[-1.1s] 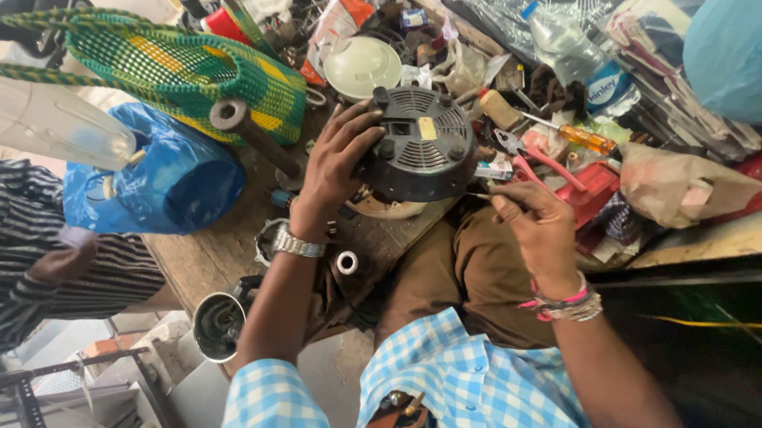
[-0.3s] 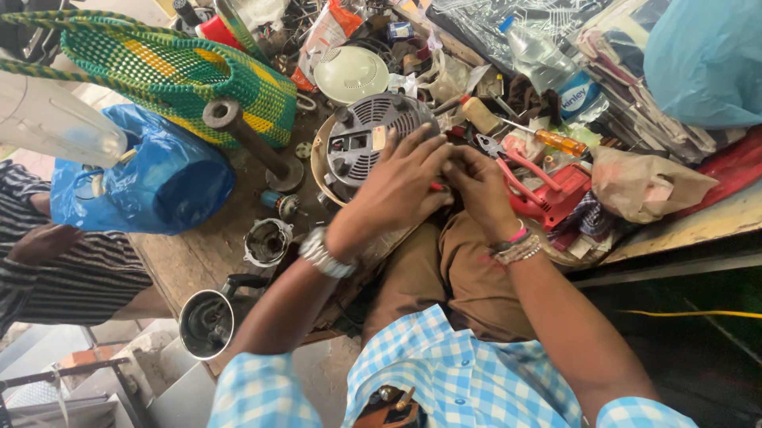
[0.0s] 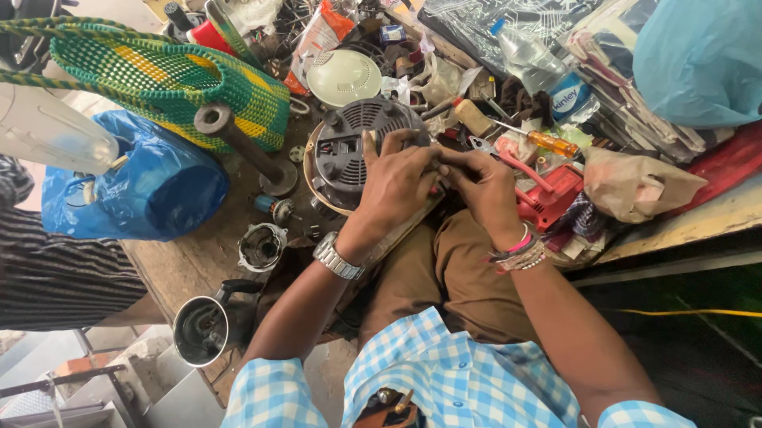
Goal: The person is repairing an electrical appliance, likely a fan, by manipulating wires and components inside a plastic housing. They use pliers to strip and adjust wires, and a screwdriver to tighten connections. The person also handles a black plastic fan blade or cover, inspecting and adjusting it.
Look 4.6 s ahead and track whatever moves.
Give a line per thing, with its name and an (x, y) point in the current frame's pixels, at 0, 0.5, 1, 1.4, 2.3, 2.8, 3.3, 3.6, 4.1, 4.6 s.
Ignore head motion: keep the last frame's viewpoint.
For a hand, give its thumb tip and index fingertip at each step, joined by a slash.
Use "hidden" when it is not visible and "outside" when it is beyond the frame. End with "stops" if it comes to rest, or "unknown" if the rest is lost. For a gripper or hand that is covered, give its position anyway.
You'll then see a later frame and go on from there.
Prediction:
red-handled pliers: (514, 169) (514, 169) (514, 169) (506, 170) (492, 190) (481, 205) (479, 202) (478, 204) (486, 211) (474, 210)
right hand: (445, 172)/(443, 156) (451, 177)/(446, 161) (448, 168)/(446, 162) (523, 170)/(530, 152) (482, 227)/(482, 205) (477, 239)/(479, 205) (476, 238)/(478, 202) (482, 236)/(478, 208) (480, 249)/(473, 223) (466, 246)/(468, 219)

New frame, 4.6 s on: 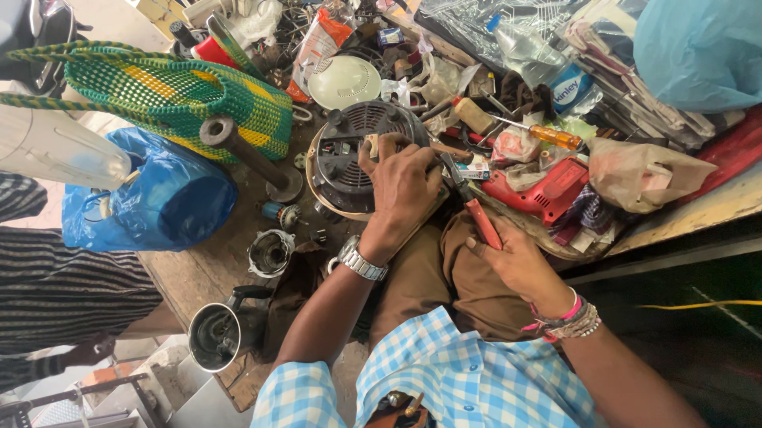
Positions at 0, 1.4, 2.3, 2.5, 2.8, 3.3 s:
red-handled pliers: (473, 207) (489, 196) (514, 179) stops
left hand: (437, 169)/(434, 162) (438, 172)/(439, 168) (397, 257)/(396, 243) (450, 249)/(444, 231) (512, 269)/(515, 254) (623, 310)/(629, 291)
right hand: (468, 244)/(469, 216) (500, 233)/(497, 203) (663, 165)/(668, 142) (731, 147)/(738, 129) outside outside

